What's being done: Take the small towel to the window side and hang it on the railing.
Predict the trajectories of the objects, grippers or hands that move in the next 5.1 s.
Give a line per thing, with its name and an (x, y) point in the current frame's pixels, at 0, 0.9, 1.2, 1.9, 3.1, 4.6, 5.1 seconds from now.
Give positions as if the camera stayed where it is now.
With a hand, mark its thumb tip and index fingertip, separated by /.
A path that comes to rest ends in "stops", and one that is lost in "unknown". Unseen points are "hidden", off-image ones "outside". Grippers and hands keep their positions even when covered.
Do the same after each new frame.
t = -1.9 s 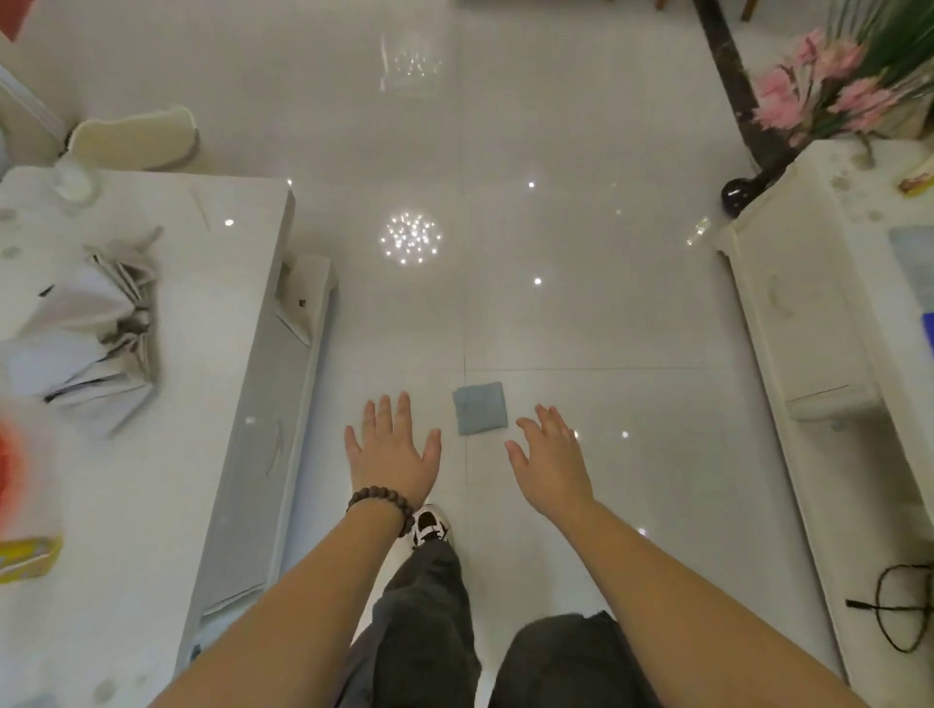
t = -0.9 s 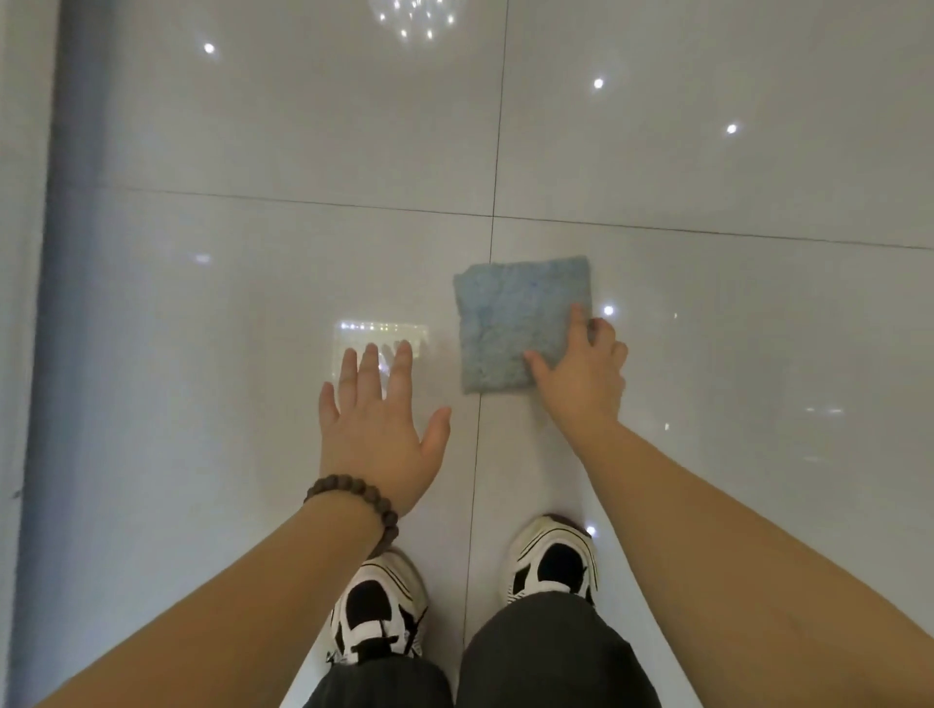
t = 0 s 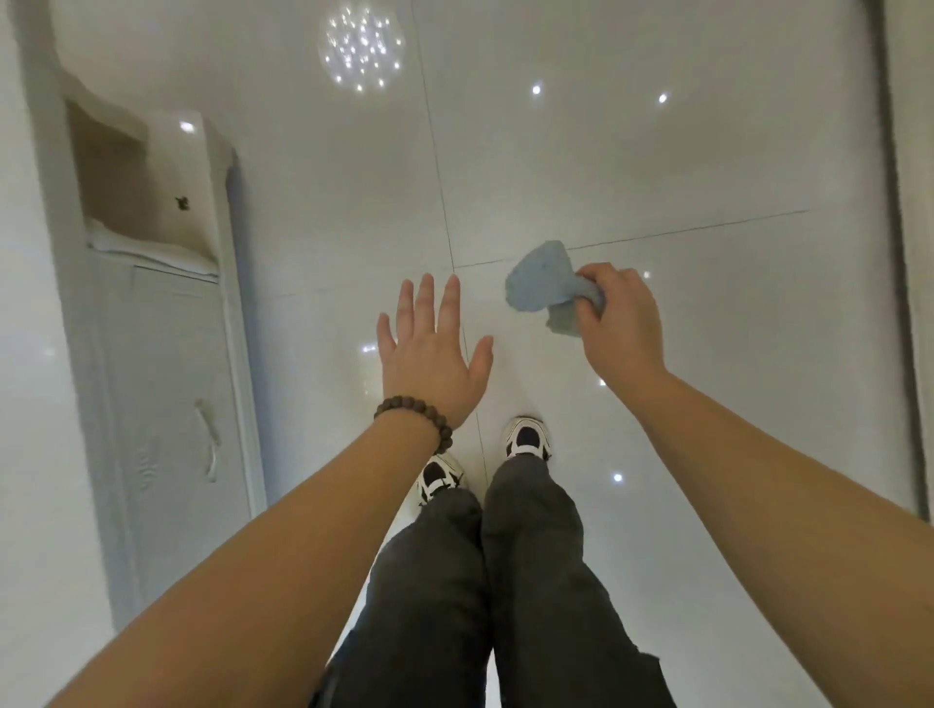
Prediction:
small gray-green towel: (552, 286) outside hidden hidden hidden hidden hidden
left hand: (484, 329)/(446, 274) outside unknown
right hand: (583, 295)/(578, 278) outside unknown

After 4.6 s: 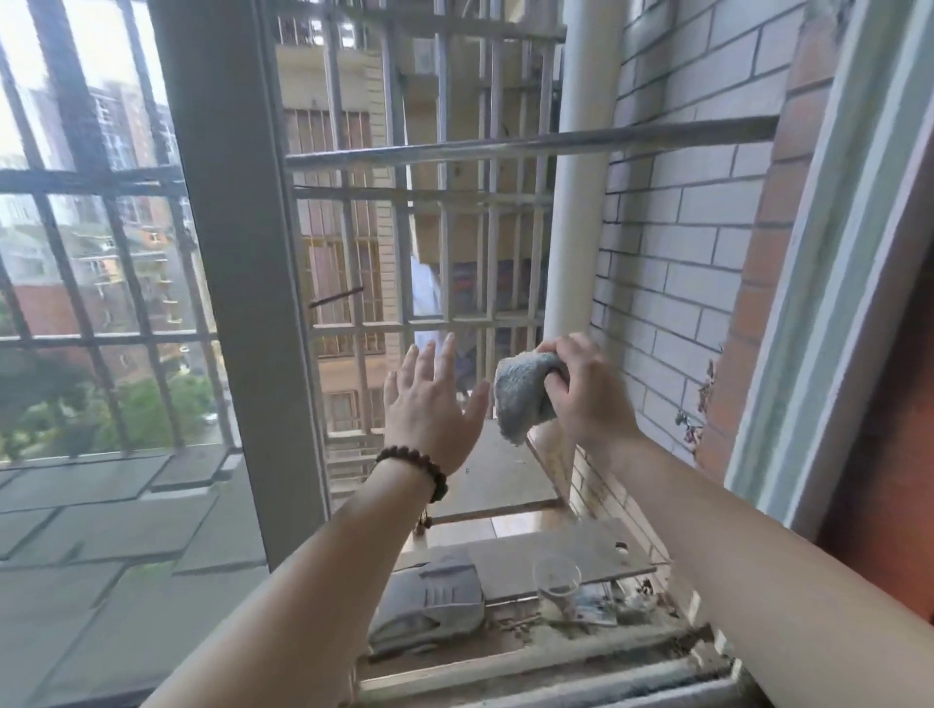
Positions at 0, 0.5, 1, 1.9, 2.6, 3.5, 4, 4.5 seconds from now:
small gray-green towel: (527, 391) (554, 336) (540, 344) (548, 360) (571, 356) (570, 263) (558, 166) (560, 206)
left hand: (482, 377)/(447, 331) (523, 337)/(516, 339) (533, 288)/(526, 293) (582, 274)/(564, 281) (562, 294)/(551, 287) (468, 162)/(464, 164) (469, 52)/(479, 60) (481, 100)/(480, 101)
right hand: (554, 370)/(540, 354) (583, 313)/(567, 293) (574, 320)/(571, 298) (556, 278)/(550, 289) (599, 196)/(587, 207) (675, 130)/(671, 146) outside/(664, 41) (617, 106)/(627, 101)

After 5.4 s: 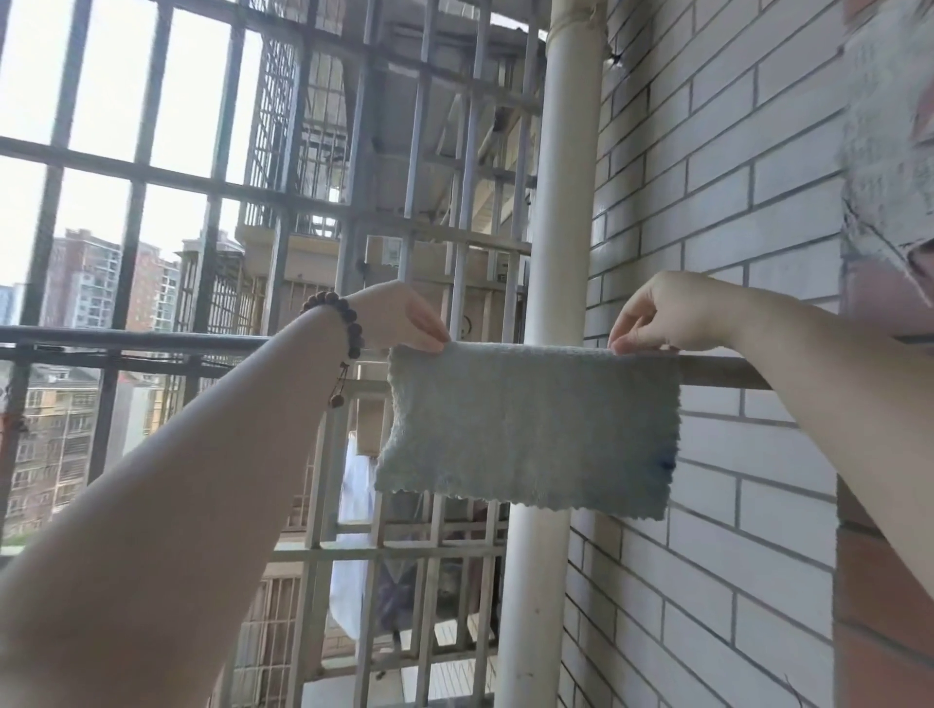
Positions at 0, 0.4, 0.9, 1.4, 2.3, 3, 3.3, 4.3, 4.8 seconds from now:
left hand: (441, 344)/(448, 340) (426, 313)/(429, 314) (436, 324)/(435, 323) (411, 449)/(406, 456) (372, 472)/(374, 480) (431, 447)/(410, 417) (495, 425)/(472, 364) (504, 348)/(498, 338) (467, 512)/(425, 424)
right hand: (608, 353)/(610, 352) (610, 324)/(614, 322) (609, 330)/(614, 330) (635, 465)/(644, 478) (511, 482)/(504, 498) (654, 486)/(647, 493) (648, 520)/(644, 527) (590, 355)/(586, 337) (594, 497)/(603, 450)

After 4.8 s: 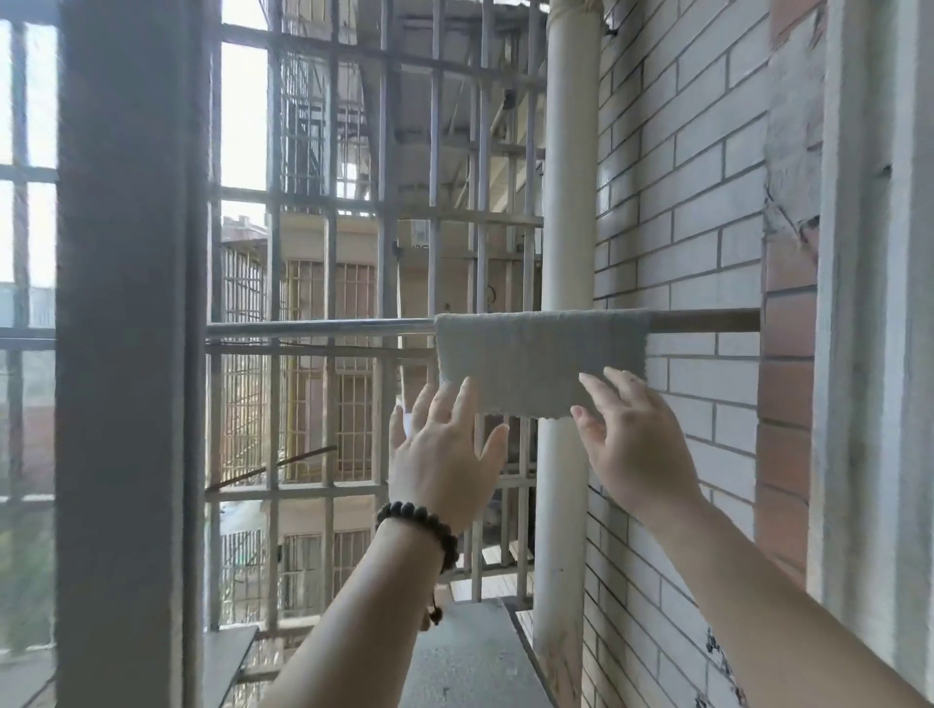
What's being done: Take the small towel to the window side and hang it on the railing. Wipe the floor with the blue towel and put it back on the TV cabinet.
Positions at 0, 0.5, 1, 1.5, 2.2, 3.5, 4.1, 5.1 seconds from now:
left hand: (499, 419)/(469, 370) outside/(419, 636) outside unknown
right hand: (580, 409)/(589, 381) outside/(561, 666) outside unknown

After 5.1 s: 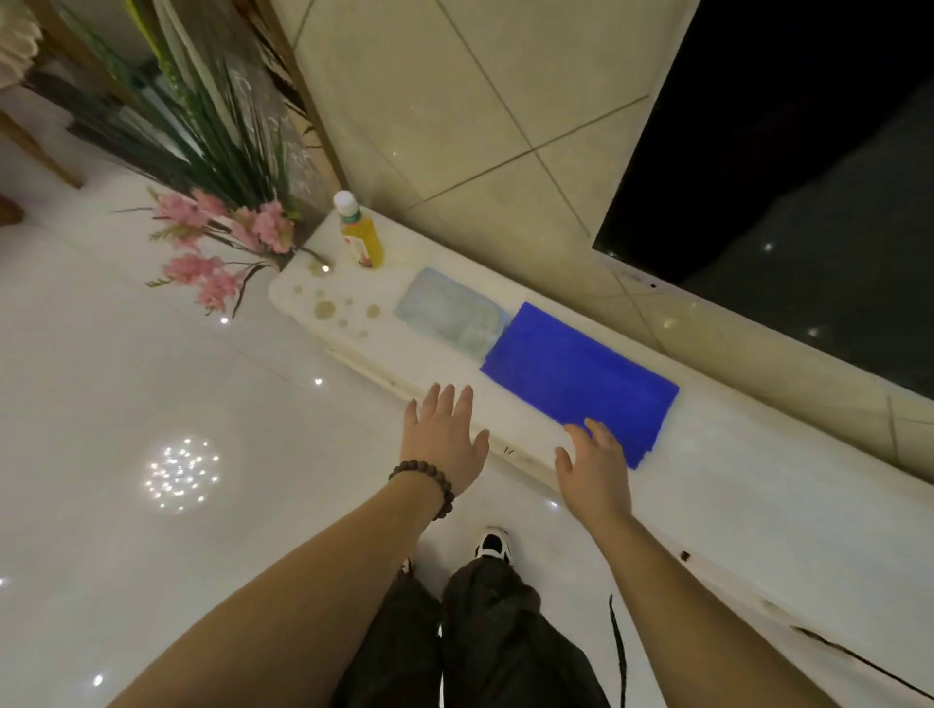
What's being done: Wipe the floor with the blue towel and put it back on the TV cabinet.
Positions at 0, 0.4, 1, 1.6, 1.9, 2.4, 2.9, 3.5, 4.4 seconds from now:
bright blue towel: (581, 381) (581, 381) (588, 415) (584, 414) (550, 384) (542, 385) (554, 392) (333, 407) (94, 470)
left hand: (485, 422)/(466, 378) (503, 380)/(503, 340) (541, 435)/(553, 407) (538, 419)/(536, 369) (524, 414)/(524, 365) (495, 394)/(497, 361) (431, 395)/(424, 362) (239, 478)/(198, 461) outside
right hand: (561, 446)/(570, 424) (585, 437)/(609, 418) (628, 483)/(632, 467) (637, 436)/(644, 442) (560, 372)/(567, 374) (506, 377)/(543, 358) (523, 389)/(536, 369) (330, 421)/(337, 407) (90, 481)/(87, 462)

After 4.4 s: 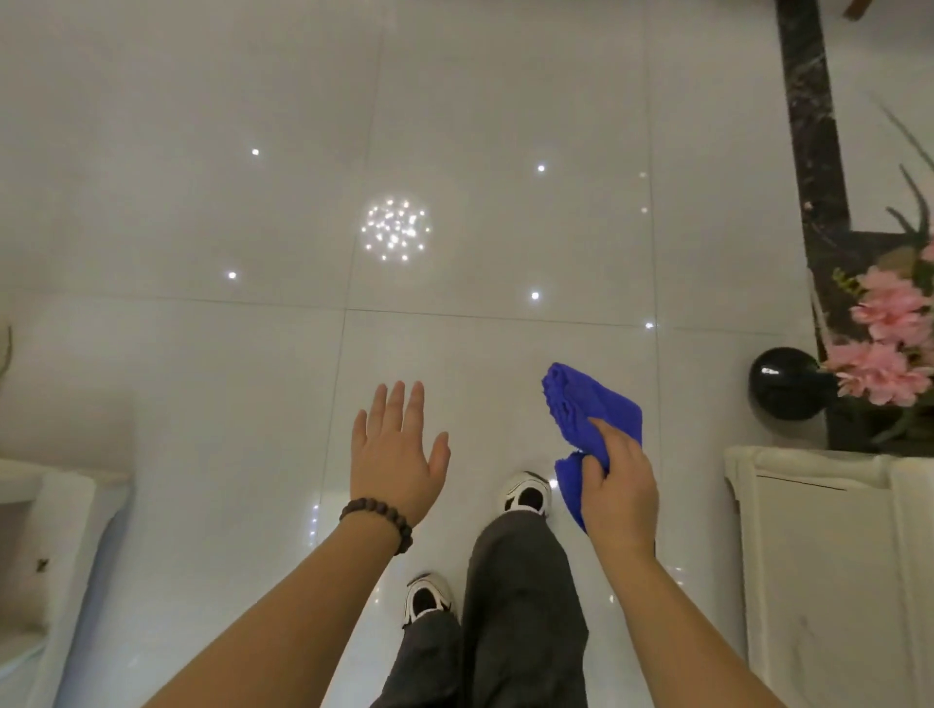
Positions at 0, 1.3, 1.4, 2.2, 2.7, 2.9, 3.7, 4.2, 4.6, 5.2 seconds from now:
bright blue towel: (591, 434) (569, 333) (600, 318) (539, 267) (658, 331) (583, 310) (483, 335) (521, 320) (424, 297) (400, 262)
left hand: (442, 425)/(413, 376) (492, 321)/(475, 297) (491, 321)/(475, 297) (490, 325)/(470, 302) (491, 323)/(471, 298) (491, 323)/(472, 298) (453, 362)/(421, 344) (387, 366)/(341, 361) (376, 364)/(339, 358) (377, 364)/(342, 361)
right hand: (586, 453)/(599, 422) (546, 335)/(553, 312) (580, 308)/(593, 291) (523, 268)/(529, 247) (643, 320)/(665, 315) (563, 303)/(579, 287) (463, 340)/(466, 317) (500, 314)/(515, 298) (411, 308)/(406, 289) (387, 267)/(383, 247)

